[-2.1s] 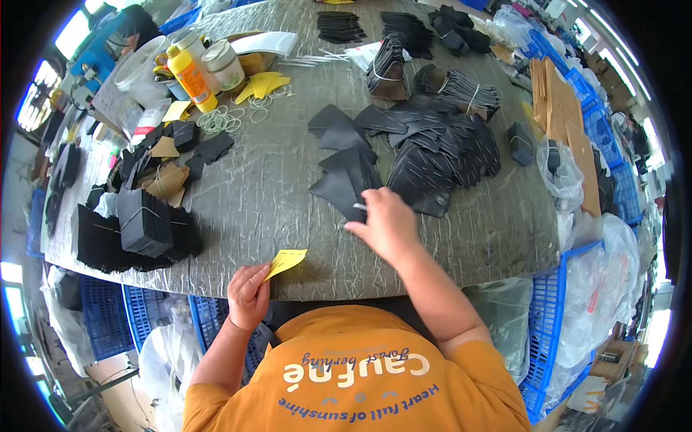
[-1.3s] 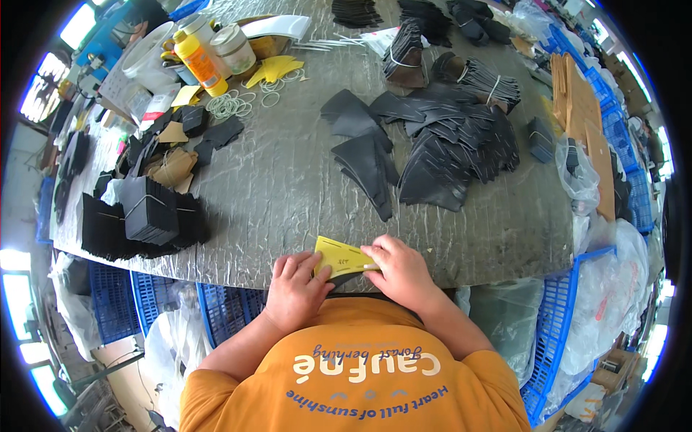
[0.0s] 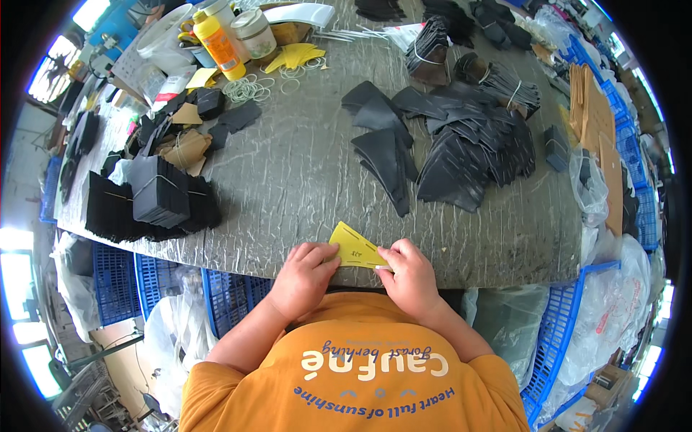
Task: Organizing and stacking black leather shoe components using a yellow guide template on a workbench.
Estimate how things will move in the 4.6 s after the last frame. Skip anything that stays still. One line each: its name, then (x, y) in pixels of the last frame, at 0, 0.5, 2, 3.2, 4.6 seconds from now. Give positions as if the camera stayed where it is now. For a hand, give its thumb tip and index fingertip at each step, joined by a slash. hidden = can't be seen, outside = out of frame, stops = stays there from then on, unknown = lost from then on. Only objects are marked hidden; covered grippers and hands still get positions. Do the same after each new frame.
yellow guide template: (355, 249) (355, 249) (352, 250) (350, 271) (361, 240)
white marking pen: (383, 268) (388, 262) (361, 231) hidden (387, 264)
black leather piece: hidden hidden hidden (450, 181) (457, 197)
left hand: (324, 276)/(337, 263) (316, 270)/(337, 259) (312, 264)/(338, 260) (315, 279)/(325, 272) (334, 262)/(341, 249)
right hand: (377, 272)/(378, 254) (381, 268)/(384, 251) (355, 231)/(358, 231) (448, 186)/(459, 173) (382, 267)/(384, 249)

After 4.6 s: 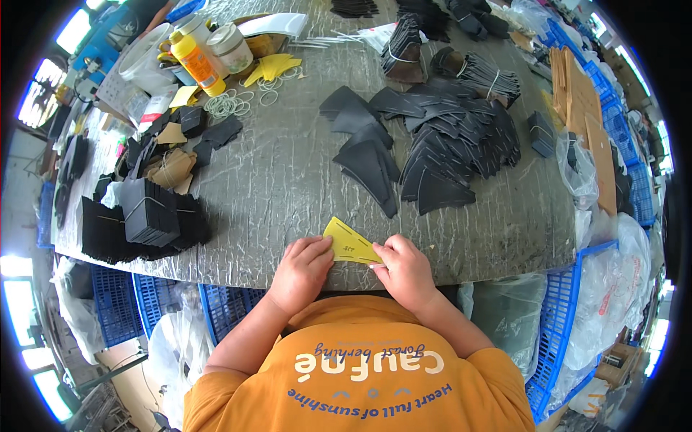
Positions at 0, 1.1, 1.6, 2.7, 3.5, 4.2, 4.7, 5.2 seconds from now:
yellow guide template: (349, 244) (346, 242) (346, 244) (339, 283) (343, 253) (346, 253) (343, 253) (338, 251)
white marking pen: (377, 266) (372, 256) (354, 227) hidden (379, 261) (378, 271) (380, 269) (371, 256)
black leather piece: hidden hidden hidden (402, 193) (442, 195) stops
black leather piece: (365, 170) (365, 170) (365, 170) (365, 170) (349, 238) hidden hidden hidden
left hand: (325, 268)/(330, 255) (319, 265)/(331, 255) (317, 268)/(329, 257) (310, 297)/(316, 287) (321, 276)/(324, 267) (322, 276)/(329, 263) (316, 262)/(329, 246) (315, 262)/(327, 247)
right hand: (373, 269)/(374, 251) (357, 260)/(365, 260) (348, 229)/(352, 228) (421, 209)/(424, 193) (370, 281)/(369, 247) (373, 273)/(373, 258) (375, 273)/(375, 258) (350, 264)/(355, 264)

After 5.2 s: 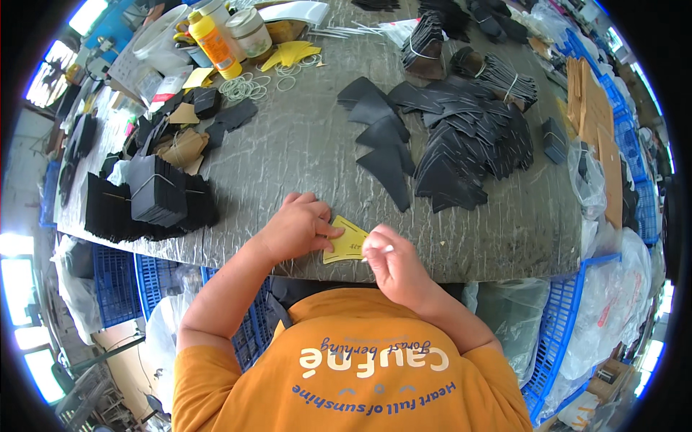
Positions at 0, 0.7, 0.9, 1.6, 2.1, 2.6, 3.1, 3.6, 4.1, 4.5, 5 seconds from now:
yellow guide template: (348, 242) (356, 243) (353, 243) (356, 242) (344, 266) (331, 257) (354, 236) stops
white marking pen: (383, 248) (407, 255) (394, 241) (419, 248) (376, 233) (380, 195) (383, 246) (387, 250) stops
black leather piece: hidden hidden hidden hidden (356, 235) (461, 179) stops
black leather piece: (386, 172) (386, 172) (386, 172) (386, 172) (386, 172) (371, 174) (345, 252) hidden hidden hidden hidden
left hand: (324, 251)/(337, 237) (326, 251)/(340, 237) (325, 251)/(338, 236) (324, 249)/(337, 237) (315, 274)/(328, 247) (303, 254)/(312, 236) (339, 224)/(344, 208) (335, 253)/(347, 219) (328, 248)/(345, 220) (333, 252)/(338, 227) (331, 249)/(334, 223)
right hand: (361, 255)/(366, 256) (395, 257)/(400, 257) (381, 242)/(386, 240) (411, 249)/(414, 246) (381, 241)/(379, 231) (388, 202)/(392, 187) (377, 255)/(378, 230) (380, 255)/(382, 234) stops

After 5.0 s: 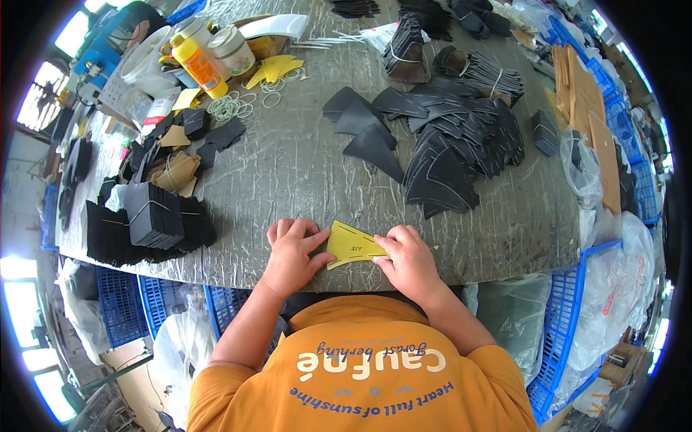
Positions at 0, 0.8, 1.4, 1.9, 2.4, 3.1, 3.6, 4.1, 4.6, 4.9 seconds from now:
yellow guide template: (353, 245) (353, 245) (355, 246) (350, 238) (349, 243) (350, 246) (356, 246) (349, 277) (307, 246) (340, 240)
white marking pen: (382, 258) (381, 259) (388, 254) (351, 263) (370, 257) (361, 230) (360, 209) (359, 191) (359, 175) (372, 252)
black leather piece: hidden hidden hidden hidden hidden hidden hidden (382, 219) (451, 187) (451, 187)
black leather piece: (373, 150) (373, 150) (373, 150) (373, 150) (373, 150) (373, 150) (373, 150) (373, 150) (348, 162) (344, 223)
left hand: (326, 260)/(327, 235) (329, 263)/(333, 242) (324, 263)/(333, 248) (326, 263)/(334, 248) (327, 262)/(336, 251) (323, 263)/(334, 251) (322, 265)/(331, 250) (317, 290)/(323, 278) (287, 263)/(290, 258) (310, 260)/(314, 252)
right hand: (376, 263)/(376, 243) (376, 264)/(377, 244) (380, 258)/(380, 241) (343, 268)/(349, 262) (358, 263)/(366, 260) (354, 231)/(358, 231) (406, 238)/(401, 229) (406, 225)/(406, 215) (369, 184)/(367, 179) (365, 260)/(366, 235)

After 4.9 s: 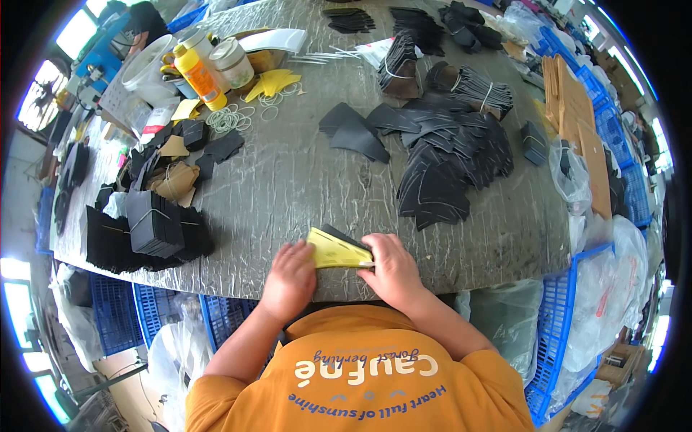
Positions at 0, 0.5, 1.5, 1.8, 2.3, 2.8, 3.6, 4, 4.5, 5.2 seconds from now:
yellow guide template: (336, 252) (345, 250) (343, 251) (346, 243) (348, 251) (340, 252) (345, 283) (341, 278) (309, 255) (317, 238)
white marking pen: (368, 264) (371, 267) (372, 255) (334, 266) (388, 257) (349, 234) (355, 244) (459, 175) (417, 211) (364, 255)
black leather piece: (341, 234) hidden hidden hidden hidden hidden (338, 247) (436, 186) (443, 197) (443, 197)
black leather piece: (359, 137) (359, 137) (359, 137) (359, 137) (359, 137) (359, 137) (359, 137) (359, 137) (331, 166) (336, 253)
black leather piece: (338, 118) (338, 118) (338, 118) (338, 118) (338, 118) (338, 118) (338, 118) (338, 118) (324, 146) (331, 178)
black leather piece with white marks: (387, 119) (387, 119) (387, 119) (387, 119) (387, 119) (387, 119) (387, 119) (387, 119) (374, 135) (370, 156)
left hand: (307, 271)/(310, 264) (325, 275)/(328, 261) (319, 261)/(333, 252) (320, 261)/(337, 252) (321, 259)/(334, 251) (323, 259)/(332, 254) (319, 308)/(323, 285) (311, 290)/(318, 283) (289, 273)/(288, 269) (293, 262)/(294, 258)
right hand: (361, 271)/(361, 247) (367, 272)/(366, 251) (357, 259)/(362, 257) (326, 271)/(329, 266) (381, 260)/(386, 256) (344, 235)/(346, 234) (359, 256)/(358, 244) (447, 191)/(451, 174) (336, 178)/(337, 152) (357, 264)/(358, 238)

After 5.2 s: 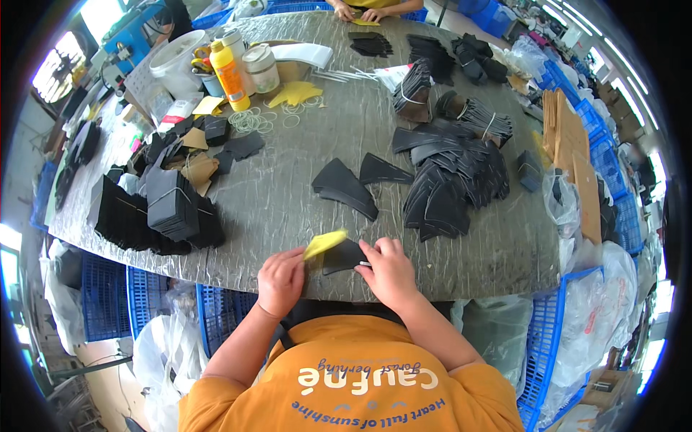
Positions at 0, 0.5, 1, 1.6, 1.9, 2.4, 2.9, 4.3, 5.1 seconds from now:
yellow guide template: (323, 243) (350, 258) (349, 260) (349, 262) (349, 260) (346, 251) (353, 261) (344, 298) (292, 238)
white marking pen: (365, 264) (376, 273) (375, 277) (378, 277) (381, 272) (340, 270) (392, 264) (363, 258) (368, 226)
black leather piece: (343, 257) (351, 244) hidden hidden hidden hidden hidden (345, 262) (444, 213)
black leather piece: (344, 186) (344, 186) (344, 186) (344, 186) (344, 186) (344, 186) (344, 186) (344, 186) (344, 208)
left hand: (298, 265)/(300, 260) (332, 281)/(335, 271) (323, 275)/(334, 266) (321, 272)/(333, 259) (322, 271)/(334, 259) (325, 268)/(340, 260) (325, 268)/(334, 260) (314, 315)/(320, 300) (270, 262)/(273, 256)
right hand: (359, 272)/(361, 247) (369, 278)/(370, 258) (370, 281)/(369, 261) (371, 279)/(371, 260) (372, 276)/(372, 259) (334, 275)/(340, 272) (386, 264)/(392, 263) (365, 269)/(366, 258) (365, 238)/(366, 222)

